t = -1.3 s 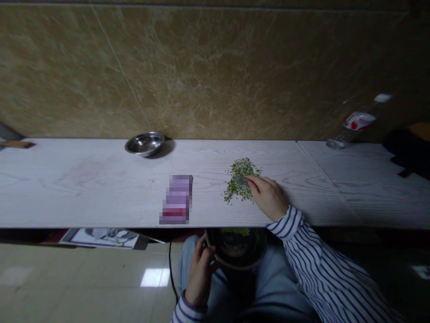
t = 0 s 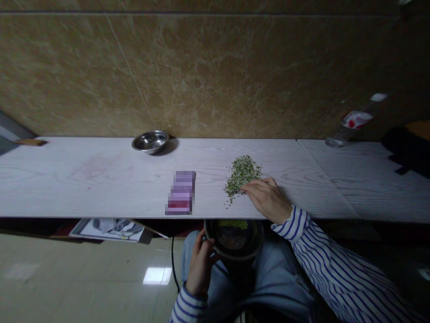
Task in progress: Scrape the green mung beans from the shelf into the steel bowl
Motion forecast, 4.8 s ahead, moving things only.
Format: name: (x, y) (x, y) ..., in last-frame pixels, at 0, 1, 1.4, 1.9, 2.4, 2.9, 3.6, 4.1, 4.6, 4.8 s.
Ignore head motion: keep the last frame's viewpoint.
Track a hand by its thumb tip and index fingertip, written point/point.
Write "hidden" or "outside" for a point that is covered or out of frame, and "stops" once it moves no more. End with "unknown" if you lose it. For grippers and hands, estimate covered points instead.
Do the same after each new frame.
large steel bowl: (234, 236) (234, 236) (232, 236) (232, 236) (233, 236) (231, 237) (228, 239) (236, 251) stops
small knife: (240, 191) (236, 201) (238, 199) (238, 199) (232, 204) (227, 211) (227, 211) (252, 202) (256, 197) (251, 190)
left hand: (212, 238)/(209, 229) (212, 238)/(210, 228) (212, 239)/(209, 228) (213, 240)/(209, 228) (212, 240)/(210, 231) (211, 241)/(208, 229) (208, 248)/(205, 233) (214, 255)/(208, 239) (212, 253)/(208, 239) (210, 252)/(207, 239)
right hand: (247, 192)/(239, 191) (243, 205)/(236, 202) (245, 205)/(237, 201) (247, 205)/(240, 201) (241, 209)/(234, 203) (237, 215)/(228, 211) (239, 215)/(230, 211) (263, 208)/(255, 203) (267, 202)/(260, 197) (261, 194)/(254, 189)

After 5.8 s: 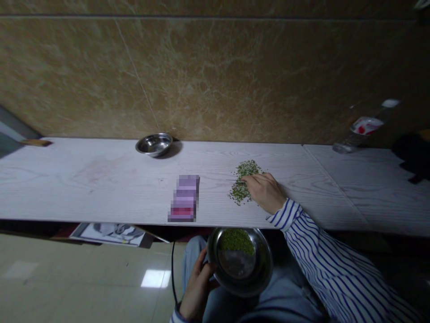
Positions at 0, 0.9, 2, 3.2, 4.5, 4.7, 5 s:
large steel bowl: (240, 260) (239, 259) (241, 253) (244, 252) (238, 250) stops
small knife: (241, 181) (230, 179) (251, 198) (248, 217) (245, 208) (241, 210) (239, 208)
pile of green mung beans: (246, 179) (247, 189) (252, 184) (257, 190) stops
left hand: (213, 259)/(210, 244) (213, 257)/(210, 243) (217, 258)/(213, 242) (222, 257)/(216, 242) (215, 255)/(210, 239) stops
right hand: (248, 182)/(242, 181) (240, 175)/(235, 177) (259, 198)/(251, 196) (261, 223)/(249, 215) (253, 214)/(244, 205) (251, 215)/(242, 207) (251, 215)/(241, 207)

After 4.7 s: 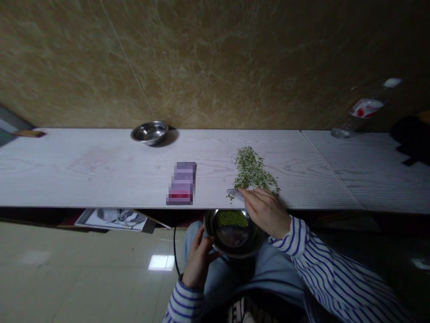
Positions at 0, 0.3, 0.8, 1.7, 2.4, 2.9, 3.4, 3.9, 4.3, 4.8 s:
large steel bowl: (234, 231) (233, 229) (229, 229) (225, 231) (230, 234) stops
small knife: (236, 193) (235, 191) (230, 198) (215, 197) (241, 194) (245, 184) (242, 181) (236, 172) (221, 170) (226, 189)
pile of green mung beans: (252, 171) (252, 171) (252, 173) (253, 173) (252, 171) (251, 166) (250, 166) (247, 164) stops
left hand: (212, 235)/(208, 221) (211, 235)/(208, 221) (207, 233)/(204, 221) (204, 236)/(200, 222) (206, 237)/(204, 225) (207, 234)/(204, 221) (209, 234)/(203, 219) (207, 233)/(204, 220) stops
right hand: (245, 197)/(237, 189) (246, 197)/(236, 190) (241, 203)/(231, 197) (229, 201)/(218, 196) (250, 199)/(243, 192) (254, 187)/(246, 180) (251, 185)/(243, 179) (243, 177)/(236, 171) (229, 169)/(223, 170) (236, 184)/(230, 188)

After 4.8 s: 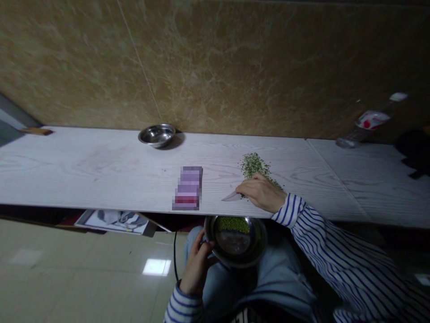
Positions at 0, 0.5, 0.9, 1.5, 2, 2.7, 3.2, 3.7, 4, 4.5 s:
large steel bowl: (236, 239) (240, 240) (241, 240) (244, 241) (246, 241) (245, 241) (242, 240) stops
small knife: (232, 196) (247, 199) (249, 201) (259, 204) (259, 208) (258, 209) (253, 206) (248, 209) (245, 213) (249, 206)
pile of green mung beans: (255, 170) (256, 176) (258, 179) stops
left hand: (211, 240)/(208, 226) (216, 241)/(213, 226) (217, 241)/(213, 227) (221, 243)/(218, 227) (221, 243)/(219, 228) (221, 243)/(218, 228) (219, 242)/(215, 227) stops
right hand: (243, 191)/(236, 194) (258, 200)/(249, 199) (260, 206)/(248, 201) (269, 213)/(258, 206) (273, 215)/(262, 208) (270, 217)/(259, 210) (263, 215)/(254, 207) (260, 217)/(251, 209) (257, 221)/(247, 213) (260, 213)/(252, 205)

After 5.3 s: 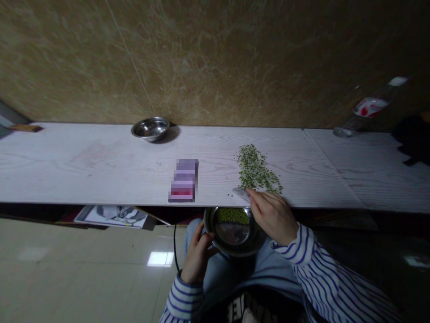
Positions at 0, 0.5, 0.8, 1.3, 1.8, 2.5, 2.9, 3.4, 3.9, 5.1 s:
large steel bowl: (234, 229) (234, 229) (233, 229) (232, 228) (230, 227) (233, 228) (232, 228) (230, 228) (226, 229) (249, 233)
small knife: (243, 193) (246, 191) (244, 191) (236, 188) (232, 191) (239, 204) (239, 199) (237, 194) (227, 210) (254, 182)
left hand: (212, 232)/(209, 219) (212, 231)/(208, 218) (211, 231)/(208, 218) (210, 231)/(206, 217) (207, 230)/(205, 218) (210, 232)/(207, 219) (210, 231)/(207, 218) (209, 231)/(206, 218) (203, 233)/(200, 218) (225, 226)/(221, 216)
right hand: (253, 199)/(246, 191) (255, 195)/(248, 188) (253, 195)/(246, 189) (244, 192)/(237, 186) (243, 196)/(234, 190) (253, 210)/(243, 203) (251, 205)/(241, 197) (246, 198)/(238, 192) (239, 214)/(228, 210) (263, 186)/(254, 180)

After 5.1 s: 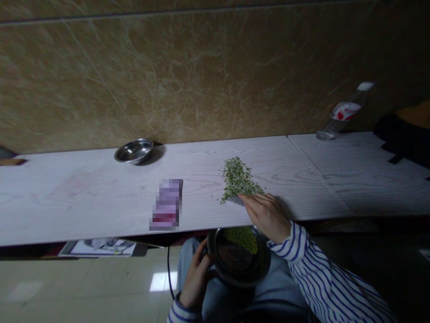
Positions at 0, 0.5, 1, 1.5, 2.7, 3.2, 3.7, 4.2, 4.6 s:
large steel bowl: (239, 254) (240, 255) (238, 253) (238, 252) (237, 253) (235, 252) (231, 253) stops
small knife: (236, 199) (236, 190) (233, 202) (238, 207) (235, 215) (230, 216) (225, 221) (232, 216) (237, 208)
pile of green mung beans: (238, 180) (235, 182) (235, 186) (237, 188) (236, 190) (236, 190) (235, 191) (235, 191) (235, 187)
left hand: (212, 249)/(209, 237) (213, 248)/(211, 236) (211, 250)/(210, 236) (212, 252)/(210, 236) (210, 254)/(209, 239) (209, 255)/(208, 239) (205, 257)/(203, 240) stops
right hand: (246, 203)/(237, 197) (248, 192)/(237, 188) (244, 206)/(231, 200) (250, 212)/(239, 207) (251, 222)/(239, 215) (244, 221)/(232, 215) (239, 227)/(226, 221) (244, 222)/(234, 215) (247, 212)/(239, 205)

